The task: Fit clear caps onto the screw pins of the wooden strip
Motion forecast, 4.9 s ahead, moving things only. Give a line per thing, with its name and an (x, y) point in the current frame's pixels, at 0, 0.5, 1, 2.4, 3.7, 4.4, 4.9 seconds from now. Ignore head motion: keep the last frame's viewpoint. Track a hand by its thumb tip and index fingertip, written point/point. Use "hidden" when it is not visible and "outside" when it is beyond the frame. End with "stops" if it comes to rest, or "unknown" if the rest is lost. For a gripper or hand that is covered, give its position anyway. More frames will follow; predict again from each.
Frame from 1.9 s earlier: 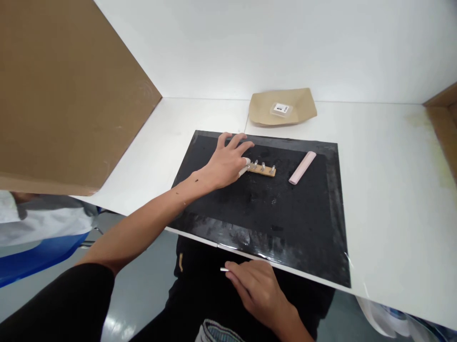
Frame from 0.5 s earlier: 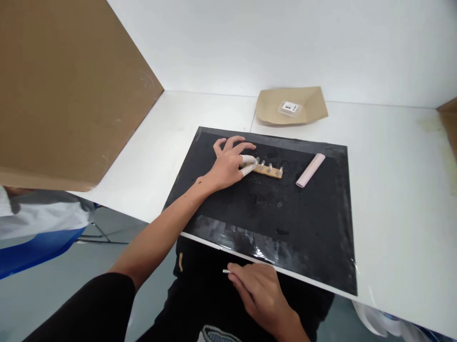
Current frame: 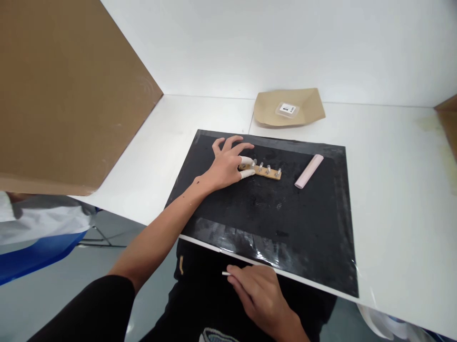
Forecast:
small thin metal tool: (226, 274) (226, 274) (227, 275) (264, 296) hidden hidden hidden
left hand: (252, 168)/(251, 166) (252, 167)/(256, 162) (250, 167)/(255, 162) (240, 170)/(241, 145) (240, 170)/(238, 147) (243, 172)/(234, 140) (245, 174)/(230, 139)
right hand: (234, 276)/(228, 270) (236, 277)/(229, 270) (235, 278)/(230, 270) (271, 285)/(258, 282) unknown

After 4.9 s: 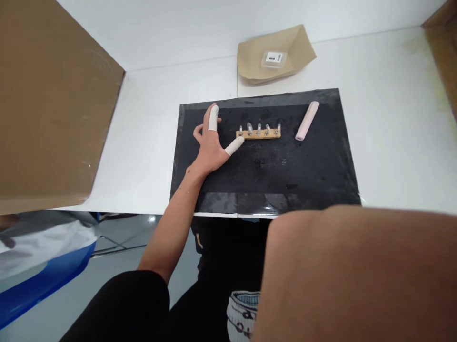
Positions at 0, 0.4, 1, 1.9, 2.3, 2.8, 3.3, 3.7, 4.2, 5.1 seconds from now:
small thin metal tool: hidden hidden (341, 170) (311, 165) (313, 168) (315, 166) (349, 103) stops
left hand: (243, 138)/(219, 103) (241, 140)/(220, 101) (240, 145)/(223, 101) (245, 147)/(227, 104) (246, 147)/(229, 105) (242, 145)/(226, 105) (243, 139)/(226, 108) (243, 140)/(229, 110) (231, 129)/(220, 109) (224, 123)/(217, 110)

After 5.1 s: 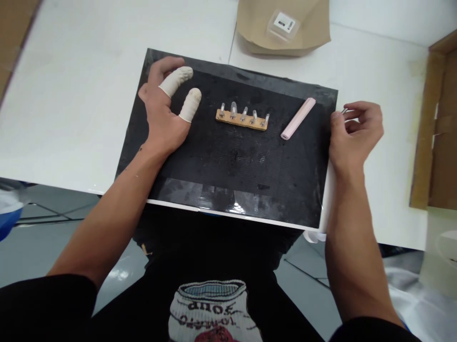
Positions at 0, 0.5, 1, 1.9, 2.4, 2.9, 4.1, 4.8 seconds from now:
small thin metal tool: (345, 111) (343, 112) (342, 112) (337, 111) (335, 112) (336, 113) stops
right hand: (335, 113)/(344, 106) (334, 117)/(342, 108) (333, 117)/(339, 108) (330, 116)/(333, 107) (328, 117)/(331, 107) (330, 118)/(332, 108) stops

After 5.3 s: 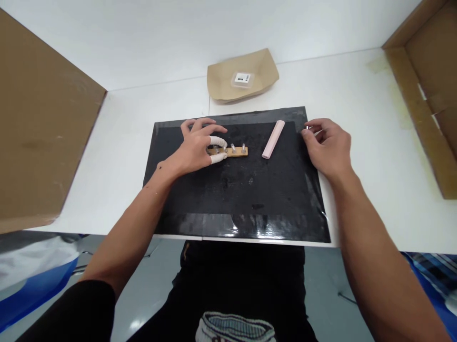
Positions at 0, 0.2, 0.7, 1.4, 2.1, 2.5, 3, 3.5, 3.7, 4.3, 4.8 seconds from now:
narrow clear nail cap on metal pin: (226, 148) (225, 149) (228, 147) (224, 151) (226, 182) (223, 183) (241, 194) (240, 198) (243, 202) (229, 187) (236, 186)
small thin metal tool: (308, 128) (307, 128) (309, 128) (310, 129) (310, 129) (321, 128) (294, 178) (255, 238) (275, 198) hidden hidden
left hand: (225, 153)/(225, 149) (223, 151)/(224, 151) (226, 153)/(228, 155) (222, 152)/(223, 155) (224, 182)/(226, 182) (222, 182)/(225, 182) (242, 194)/(241, 191) (242, 197)/(242, 194) (244, 199)/(244, 197) (229, 186)/(231, 184) (235, 188)/(237, 185)
right hand: (304, 132)/(302, 126) (304, 132)/(302, 126) (305, 132)/(303, 125) (305, 132)/(303, 125) (304, 133)/(303, 126) (313, 133)/(316, 124) (292, 197)/(289, 191) (274, 232)/(263, 224) (270, 240)/(254, 239) (278, 223)/(281, 202) (268, 217)/(279, 184)

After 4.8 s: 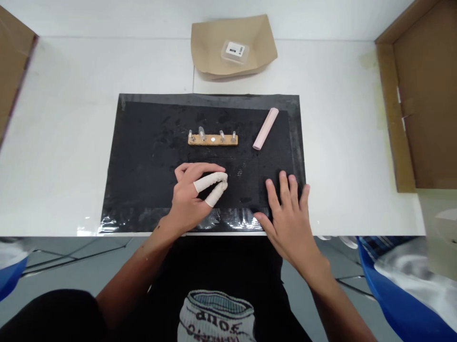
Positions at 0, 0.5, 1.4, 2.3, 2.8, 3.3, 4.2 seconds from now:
right hand: (255, 210)/(268, 178) (281, 179)/(296, 159) (294, 188)/(280, 187) (249, 233)/(245, 212) (251, 234)/(248, 214) (267, 235)/(251, 224) (271, 190)/(265, 186)

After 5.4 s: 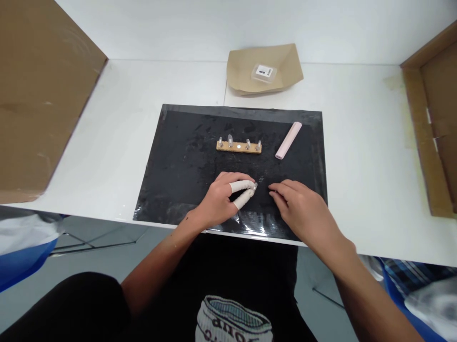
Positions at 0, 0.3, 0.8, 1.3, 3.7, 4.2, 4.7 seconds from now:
small thin metal tool: (272, 191) (266, 197) (291, 178) hidden hidden hidden hidden
right hand: (275, 190)/(268, 188) (267, 193)/(264, 194) (286, 184)/(280, 180) (286, 199)/(269, 202) (244, 264)/(248, 234) (246, 266)/(244, 250) (245, 273)/(250, 238)

